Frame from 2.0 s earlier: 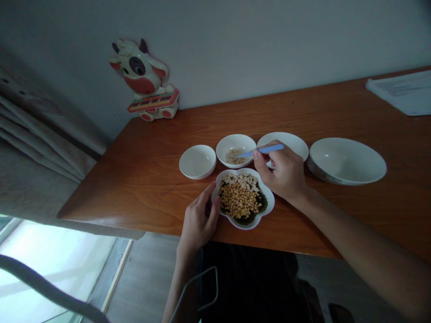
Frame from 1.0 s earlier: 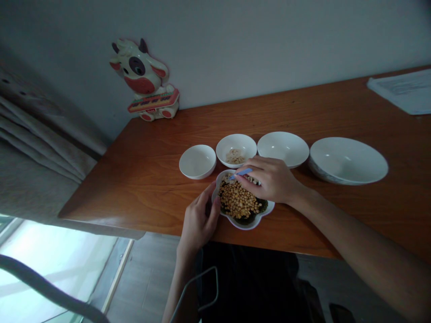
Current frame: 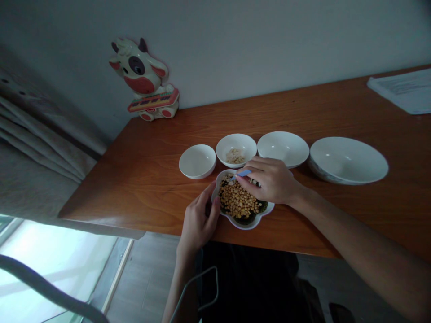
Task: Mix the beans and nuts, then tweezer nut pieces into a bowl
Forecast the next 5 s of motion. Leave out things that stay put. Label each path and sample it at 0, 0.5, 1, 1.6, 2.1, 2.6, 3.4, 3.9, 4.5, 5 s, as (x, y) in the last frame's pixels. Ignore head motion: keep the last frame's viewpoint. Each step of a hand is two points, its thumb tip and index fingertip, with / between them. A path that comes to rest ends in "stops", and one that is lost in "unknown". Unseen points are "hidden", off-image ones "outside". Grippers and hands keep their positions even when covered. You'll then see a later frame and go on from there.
light blue tweezers: (242, 174) (252, 163) (260, 152) (259, 153) (244, 172) (241, 173) (249, 165) (258, 153) (251, 164) (246, 167)
pale nut piece: (232, 181) (232, 167) (237, 158) hidden hidden hidden hidden hidden hidden hidden
right hand: (238, 178)/(243, 182) (247, 167)/(248, 169) (254, 155)/(255, 160) (253, 156)/(256, 162) (240, 176)/(245, 179) (238, 178)/(243, 180) (245, 169)/(246, 171) (252, 157)/(252, 160) (245, 169)/(251, 175) (242, 172)/(249, 178)

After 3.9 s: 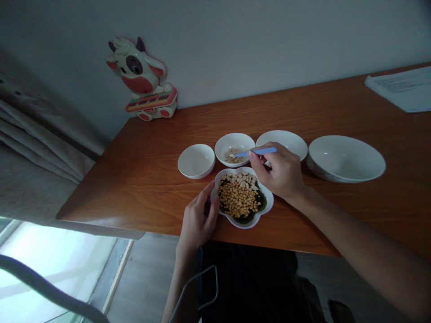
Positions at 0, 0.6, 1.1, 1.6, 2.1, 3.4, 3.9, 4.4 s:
light blue tweezers: (257, 152) (249, 164) (244, 166) (243, 168) (248, 165) (254, 154) (251, 162) (243, 170)
right hand: (251, 156)/(250, 159) (244, 168)/(250, 174) (240, 171)/(248, 177) (239, 173)/(248, 179) (243, 167)/(247, 172) (249, 159)/(253, 166) (246, 166)/(247, 170) (238, 174)/(238, 174)

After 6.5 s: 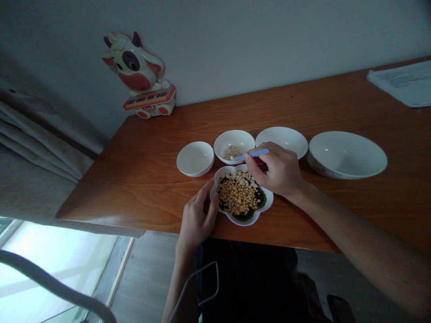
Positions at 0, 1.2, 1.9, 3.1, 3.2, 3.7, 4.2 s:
light blue tweezers: (252, 154) (240, 166) (242, 169) (258, 150) (256, 151) (245, 165) (237, 175)
right hand: (247, 158)/(251, 163) (236, 171)/(244, 176) (237, 172)/(244, 178) (254, 152)/(253, 156) (253, 152)/(253, 157) (243, 167)/(240, 166) (234, 176)/(232, 174)

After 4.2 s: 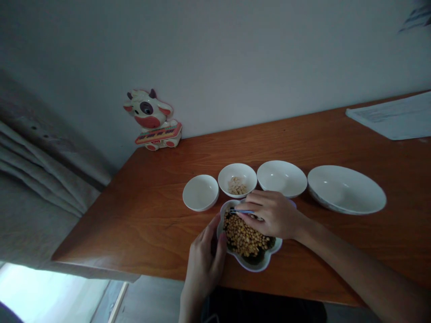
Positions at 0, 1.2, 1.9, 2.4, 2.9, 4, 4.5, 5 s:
light blue tweezers: (242, 212) (255, 197) (252, 197) (252, 196) (253, 194) (253, 194) (242, 209) (242, 216)
right hand: (240, 214)/(238, 210) (252, 198)/(244, 192) (248, 198)/(242, 192) (248, 197)/(243, 191) (248, 196)/(245, 191) (249, 197)/(250, 196) (241, 211)/(238, 207) (240, 218)/(237, 212)

